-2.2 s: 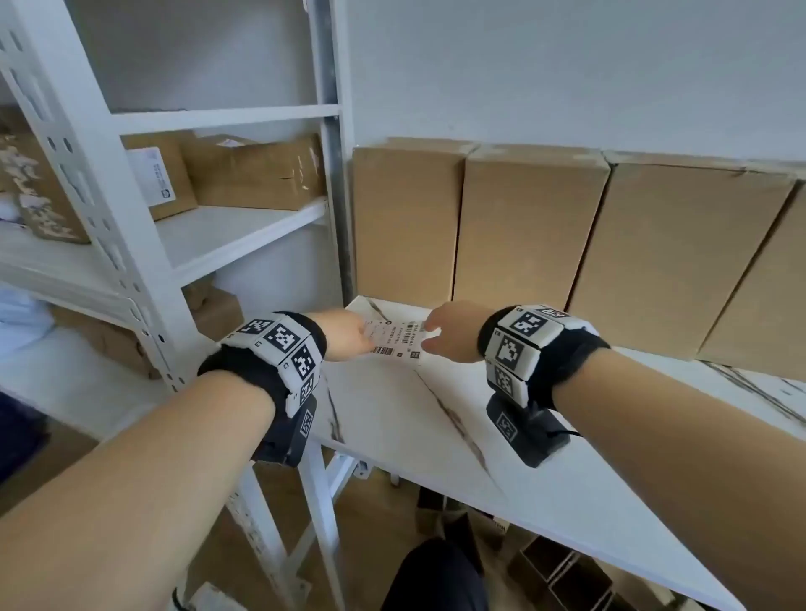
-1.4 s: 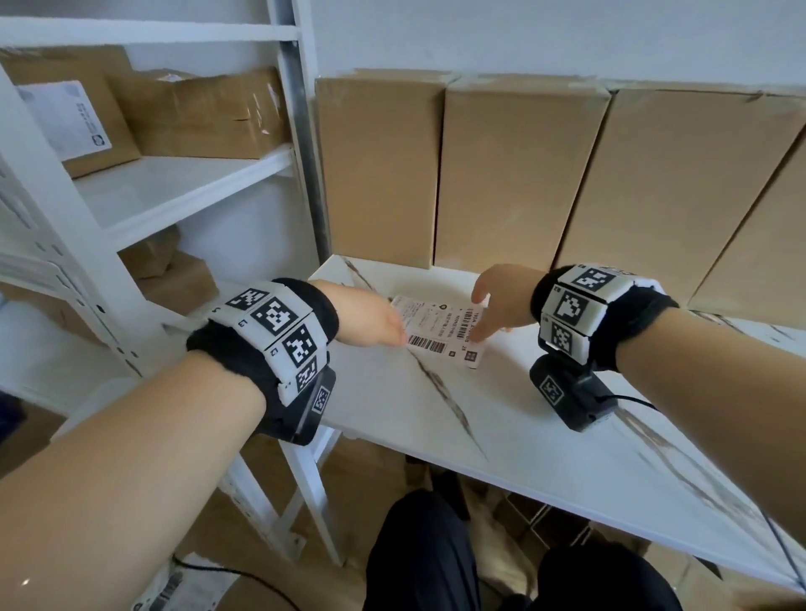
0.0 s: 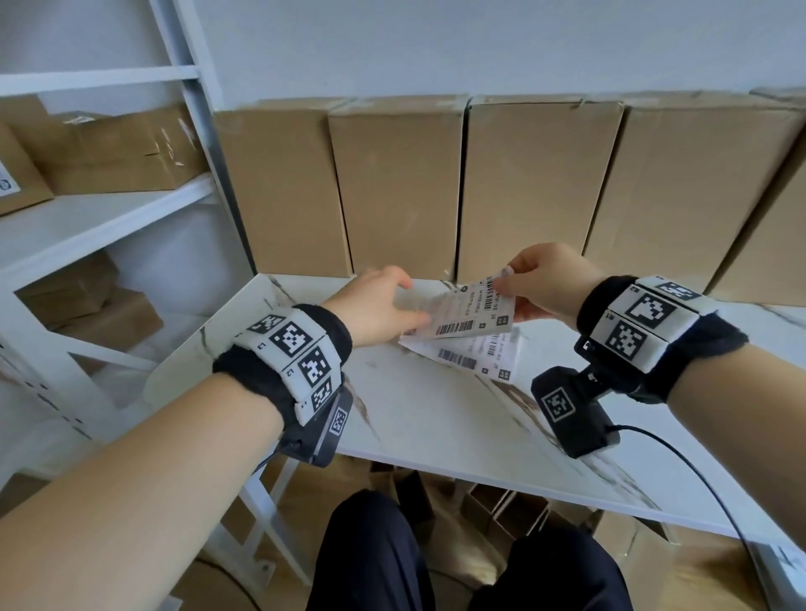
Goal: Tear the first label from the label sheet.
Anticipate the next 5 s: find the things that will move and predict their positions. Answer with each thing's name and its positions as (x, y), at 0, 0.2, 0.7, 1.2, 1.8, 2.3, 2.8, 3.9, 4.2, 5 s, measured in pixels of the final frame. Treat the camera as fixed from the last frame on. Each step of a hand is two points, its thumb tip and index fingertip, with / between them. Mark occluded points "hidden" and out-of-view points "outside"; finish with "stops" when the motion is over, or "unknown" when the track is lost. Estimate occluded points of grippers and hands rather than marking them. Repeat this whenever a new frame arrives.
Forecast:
white shipping label sheet: (469, 333) (477, 341) (440, 338) (429, 336) (409, 318) (433, 327) (462, 342) (527, 360) (495, 347) (455, 376)
white printed shipping label: hidden hidden hidden hidden hidden hidden (518, 347) (540, 361) (510, 356) (465, 370)
left hand: (429, 317)/(411, 282) (479, 335)/(454, 290) (395, 283)/(398, 261) (365, 306)/(353, 298) (369, 287)/(372, 283) (406, 221)/(419, 234) (443, 310)/(444, 317) (530, 362)/(531, 339) (512, 367)/(483, 348) (485, 410)/(457, 348)
right hand: (493, 281)/(501, 285) (484, 269)/(489, 273) (457, 360)/(461, 334) (485, 363)/(457, 321) (434, 355)/(441, 299) (403, 296)/(443, 248) (509, 328)/(524, 298) (555, 349)/(559, 343) (534, 349)/(540, 351) (493, 382)/(473, 352)

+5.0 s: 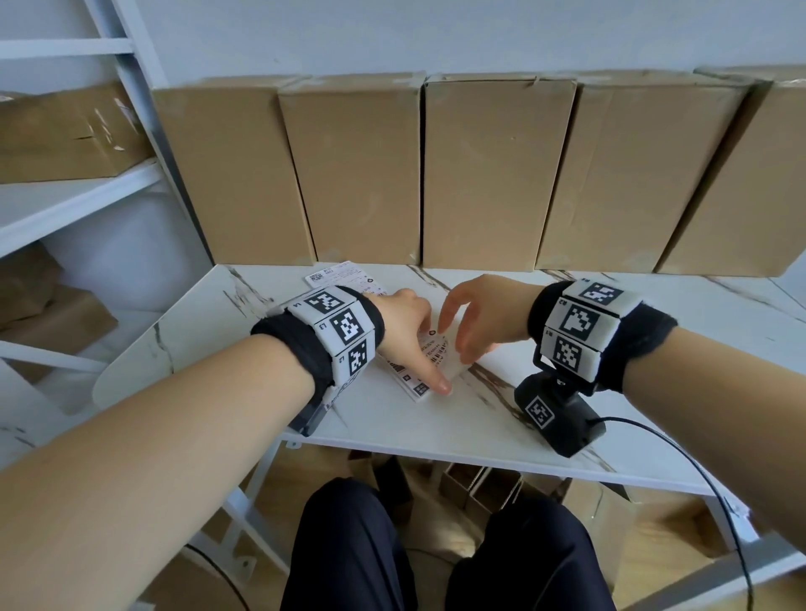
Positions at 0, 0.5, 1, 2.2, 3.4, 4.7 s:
white shipping label sheet: (422, 359) (415, 357) (420, 355) (405, 332) (406, 342) (407, 331)
white printed shipping label: (431, 353) (424, 347) (412, 312) (412, 275) (408, 286) (415, 264)
left hand: (452, 390)/(423, 332) (440, 383)/(420, 318) (432, 369)/(415, 323) (386, 318)/(367, 317) (404, 325)/(384, 314) (400, 300)/(365, 315)
right hand: (458, 362)/(439, 334) (437, 341)/(439, 335) (438, 310)/(447, 311) (457, 270)/(456, 272) (435, 274)/(440, 280) (442, 263)/(446, 267)

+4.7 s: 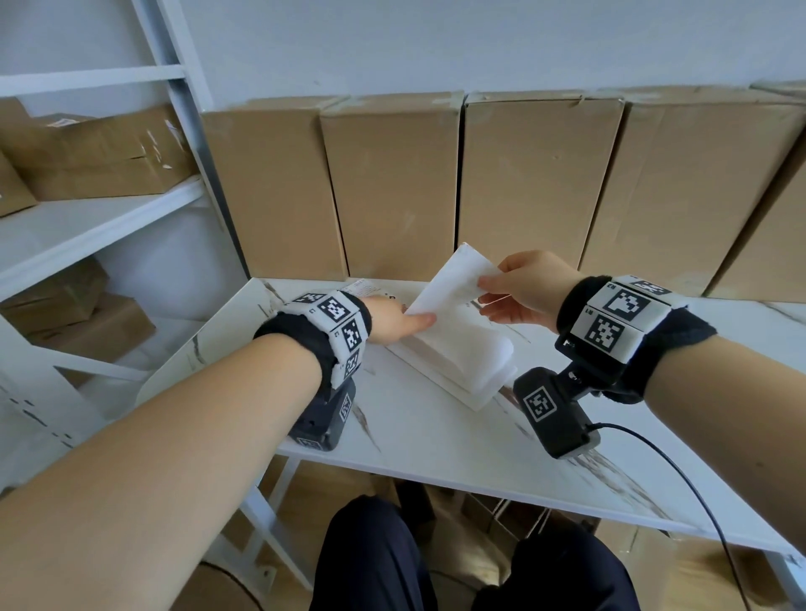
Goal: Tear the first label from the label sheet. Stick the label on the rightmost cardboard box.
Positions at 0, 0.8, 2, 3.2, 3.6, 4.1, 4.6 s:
white shipping label sheet: (441, 353) (441, 350) (360, 301) stops
white printed shipping label: (451, 285) (459, 273) (679, 193) outside outside outside outside
brown cardboard box: (768, 227) (768, 227) (768, 227) (768, 227) (768, 227) (768, 227) outside
brown cardboard box: (686, 195) (686, 195) (686, 195) (686, 195) (701, 145) (780, 147) (753, 141)
left hand: (433, 320)/(396, 333) (423, 336)/(402, 315) (677, 201)/(682, 202) outside outside outside outside
right hand: (479, 284)/(483, 288) (492, 259)/(493, 263) (689, 191)/(694, 196) outside outside outside outside

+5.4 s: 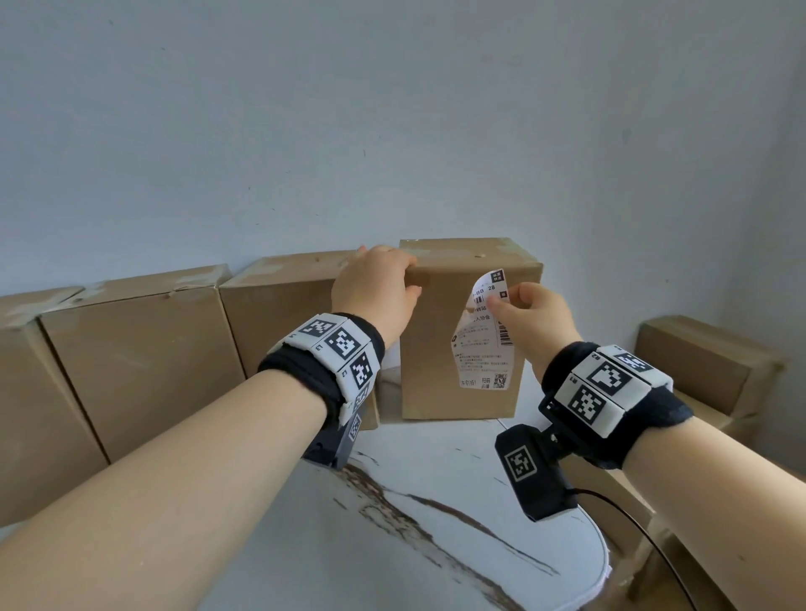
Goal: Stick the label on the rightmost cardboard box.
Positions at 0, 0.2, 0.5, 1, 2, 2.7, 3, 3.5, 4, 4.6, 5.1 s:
white printed shipping label: (482, 335) (492, 345) (508, 377) (529, 420) (477, 408) (473, 401) (474, 399) (471, 399) (472, 397) stops
brown cardboard box: (463, 330) (475, 344) (489, 370) (484, 371) (492, 362) stops
left hand: (416, 277)/(413, 258) (422, 285)/(420, 260) (445, 301)/(438, 283) (446, 325)/(466, 284) (473, 371)/(465, 286) (455, 348)/(461, 283) (448, 344)/(459, 284) (445, 344)/(458, 283) (445, 344)/(459, 283) (444, 345)/(458, 285) (450, 338)/(457, 288)
right hand: (490, 291)/(491, 305) (499, 299)/(499, 313) (513, 322)/(515, 337) (520, 365)/(538, 374) (475, 352)/(502, 382) (479, 343)/(490, 368) (478, 341)/(491, 365) (474, 353)/(491, 366) (476, 350)/(494, 366) (478, 349)/(515, 372) (488, 350)/(525, 384)

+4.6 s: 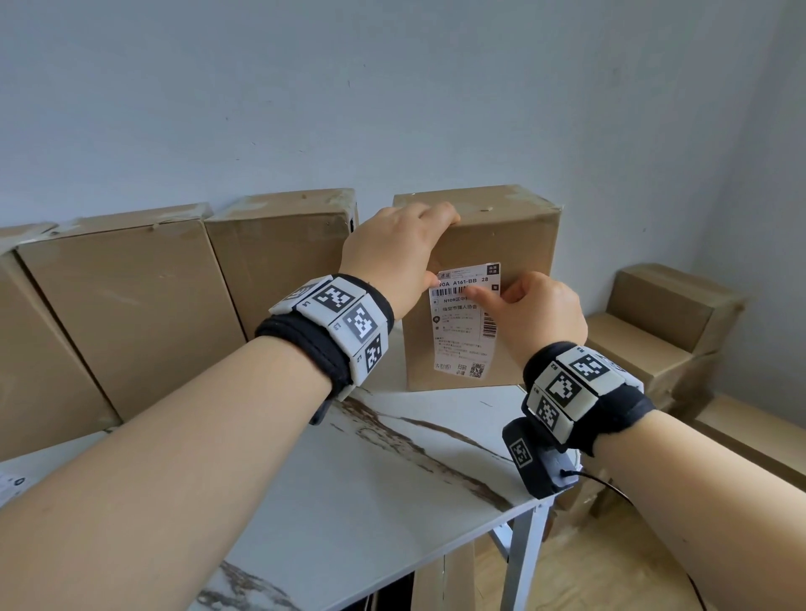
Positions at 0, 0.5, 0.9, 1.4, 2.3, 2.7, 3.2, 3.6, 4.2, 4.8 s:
white printed shipping label: (462, 321) (463, 319) (464, 319) (464, 319) (464, 306) stops
right hand: (468, 278)/(502, 300) (477, 278)/(512, 309) (490, 256)/(511, 295) (467, 268)/(456, 291) (433, 342)/(420, 344) (460, 364)/(458, 364) (474, 297)/(459, 299) (477, 349)/(469, 360) (432, 346)/(428, 350) (477, 327)/(469, 334)

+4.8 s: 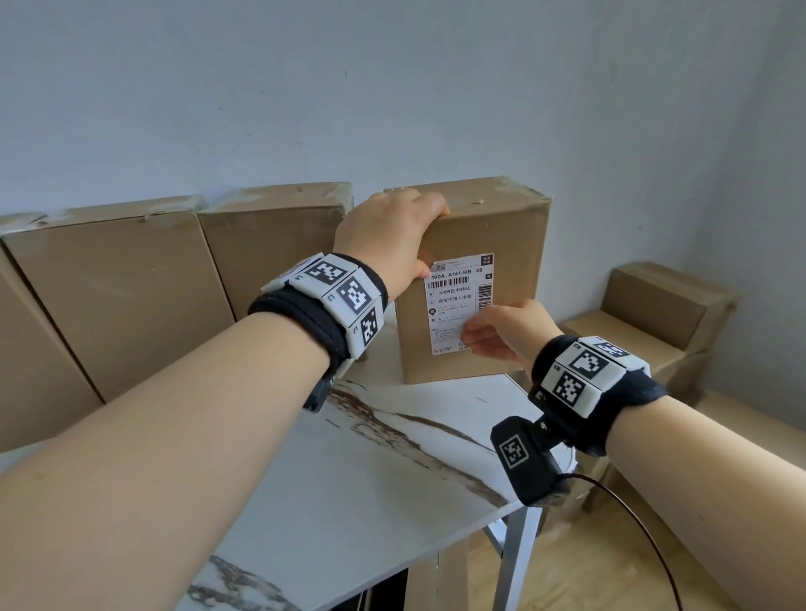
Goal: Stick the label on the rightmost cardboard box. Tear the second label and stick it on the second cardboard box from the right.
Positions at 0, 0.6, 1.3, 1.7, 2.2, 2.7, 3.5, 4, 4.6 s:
white shipping label sheet: hidden hidden hidden hidden hidden (102, 527) (102, 527) (79, 526) (115, 503)
white printed shipping label: (458, 304) (450, 303) (407, 275) (412, 268) (414, 265) (409, 273) stops
brown cardboard box: (471, 280) (456, 280) (419, 260) stops
brown cardboard box: (268, 243) (268, 243) (291, 269) (295, 267) (298, 270) (287, 275) (264, 286) stops
left hand: (429, 270)/(440, 213) (401, 240)/(428, 191) (323, 241)/(313, 203) (326, 239)/(315, 201) (332, 243)/(315, 190) (282, 213)/(280, 182) outside outside outside/(7, 418)
right hand: (474, 324)/(466, 331) (429, 269)/(446, 208) (391, 228)/(403, 195) (400, 227)/(407, 191) (423, 227)/(411, 176) (406, 226)/(399, 182) (62, 485)/(115, 458) (29, 519)/(76, 473) (90, 479)/(47, 476)

